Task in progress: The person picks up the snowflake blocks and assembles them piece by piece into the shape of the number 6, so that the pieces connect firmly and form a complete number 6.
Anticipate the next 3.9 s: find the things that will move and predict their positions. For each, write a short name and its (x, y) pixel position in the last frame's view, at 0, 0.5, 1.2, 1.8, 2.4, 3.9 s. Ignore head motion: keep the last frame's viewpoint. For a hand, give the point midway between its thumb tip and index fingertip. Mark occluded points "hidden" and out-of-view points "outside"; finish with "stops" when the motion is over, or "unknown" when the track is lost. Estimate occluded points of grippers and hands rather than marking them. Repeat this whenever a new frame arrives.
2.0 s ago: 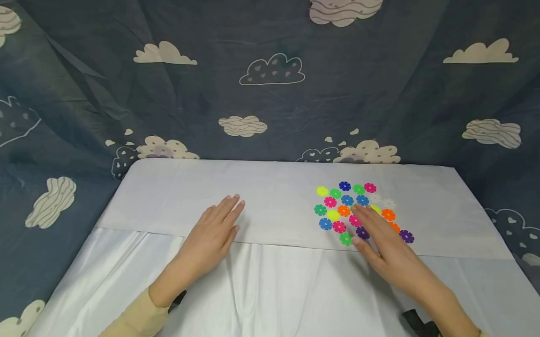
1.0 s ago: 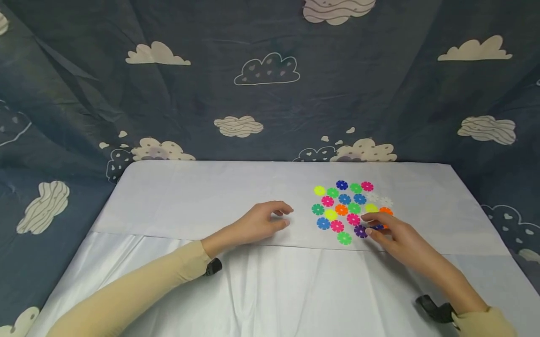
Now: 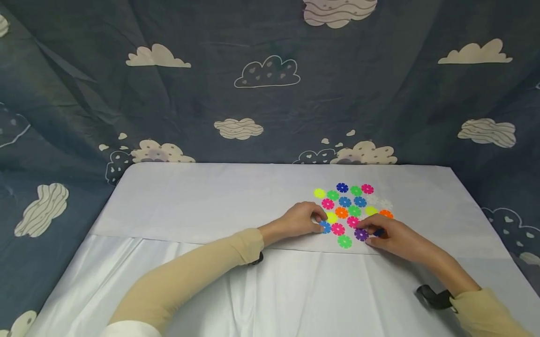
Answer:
light blue snowflake block: (325, 227) (324, 228) (307, 232) (299, 225) (271, 224) (277, 239)
purple snowflake block: (361, 234) (361, 234) (365, 234) (354, 224) (328, 224) (292, 239)
left hand: (331, 224) (331, 227) (314, 229) (305, 223) (280, 219) (285, 231)
right hand: (366, 234) (365, 234) (366, 235) (360, 224) (335, 221) (303, 239)

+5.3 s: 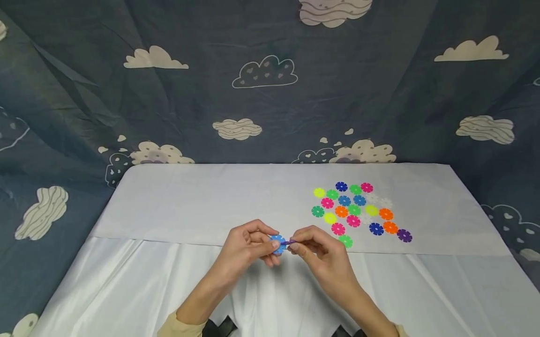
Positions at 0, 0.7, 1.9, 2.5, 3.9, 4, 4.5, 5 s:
light blue snowflake block: (278, 244) (262, 233) (264, 236) (267, 238) (275, 247) (276, 248) stops
purple snowflake block: (288, 242) (273, 228) (273, 228) (275, 231) (285, 242) (287, 243) (288, 248) (286, 251)
green snowflake block: (346, 241) hidden (344, 242) (342, 243) (304, 240) (301, 242) (301, 246) (296, 251)
left hand: (287, 239) (275, 228) (275, 230) (277, 232) (288, 241) (289, 243) (287, 242) (285, 248)
right hand: (299, 246) (328, 224) (351, 242) (348, 239) (313, 235) (311, 237) (307, 242) (302, 247)

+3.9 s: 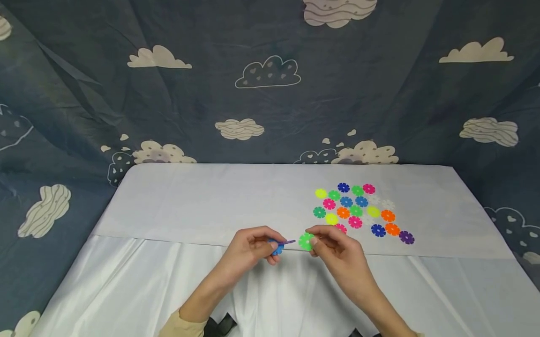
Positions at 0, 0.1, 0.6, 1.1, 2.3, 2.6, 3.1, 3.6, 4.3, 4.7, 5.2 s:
light blue snowflake block: (277, 247) (278, 248) (279, 249) (277, 252) (280, 265) (283, 272) (279, 266) (276, 260) (274, 262) (272, 263) (269, 261)
purple snowflake block: (287, 242) (289, 244) (290, 248) (288, 252) (288, 256) (288, 261) (282, 254) (277, 248) (276, 249) stops
green snowflake block: (306, 242) (304, 244) (303, 248) (298, 252) (295, 245) (292, 247) (283, 240) (279, 235) stops
pink snowflake block: (341, 227) (341, 227) (341, 227) (341, 227) (341, 227) (341, 227) (341, 227) (341, 227) (340, 228) (334, 228) (312, 226)
left hand: (290, 242) (291, 243) (289, 243) (287, 249) (297, 245) (300, 251) (291, 244) (287, 237) stops
right hand: (315, 236) (313, 238) (309, 243) (304, 248) (307, 242) (303, 244) (316, 234) (346, 225) (346, 229) (339, 227) (319, 227)

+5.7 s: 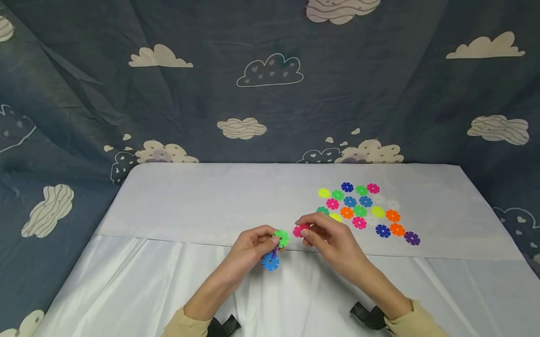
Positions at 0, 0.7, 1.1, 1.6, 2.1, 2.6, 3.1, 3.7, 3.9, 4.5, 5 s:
pink snowflake block: (300, 230) (292, 239) (289, 240) (288, 239) (286, 232) (283, 225) stops
yellow snowflake block: (336, 217) (336, 217) (336, 217) (336, 217) (336, 217) (336, 217) (336, 217) (335, 218) (334, 221) (333, 225) (330, 230)
right hand: (306, 232) (300, 243) (298, 243) (298, 242) (294, 232) (316, 225) (340, 221) (340, 218) (339, 220) (338, 225) (335, 229)

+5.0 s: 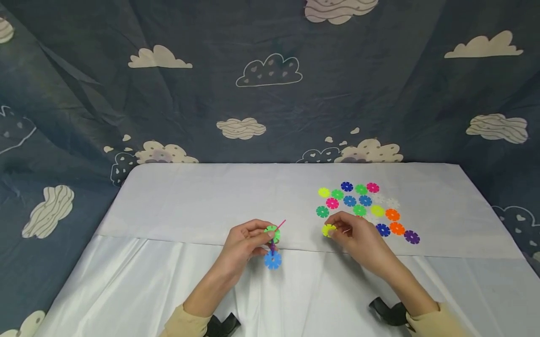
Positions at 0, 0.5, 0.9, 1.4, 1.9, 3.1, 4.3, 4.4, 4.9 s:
light blue snowflake block: (273, 259) (274, 262) (273, 268) (272, 272) (269, 277) (268, 279) (291, 295) (292, 297) (286, 287)
purple snowflake block: (273, 248) (274, 251) (274, 256) (274, 260) (274, 265) (272, 268) (287, 282) (287, 285) (280, 277)
green snowflake block: (273, 234) (275, 237) (276, 241) (278, 246) (280, 251) (280, 255) (282, 268) (283, 271) (275, 265)
pink snowflake block: (280, 226) (283, 229) (285, 234) (288, 241) (291, 247) (290, 254) (289, 257) (289, 260) (280, 254)
yellow snowflake block: (329, 229) (320, 237) (316, 236) (309, 240) (305, 243) (301, 248) (295, 246) (294, 247) (285, 242)
left hand: (283, 230) (286, 232) (288, 238) (290, 242) (292, 248) (286, 255) (300, 250) (301, 251) (293, 245)
right hand: (335, 228) (323, 235) (320, 234) (315, 237) (313, 239) (306, 245) (305, 245) (305, 247) (320, 237)

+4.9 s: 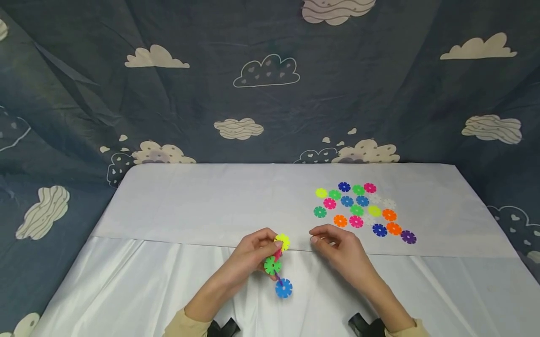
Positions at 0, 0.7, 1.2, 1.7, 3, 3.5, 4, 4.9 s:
light blue snowflake block: (284, 287) (285, 286) (286, 285) (286, 285) (285, 285) (283, 284) (283, 288) (281, 298)
orange snowflake block: (340, 221) (340, 221) (340, 220) (340, 221) (331, 231) (321, 238) (306, 239) (294, 245)
right hand: (318, 237) (347, 224) (347, 219) (345, 220) (336, 231) (326, 236) (314, 238) (303, 246)

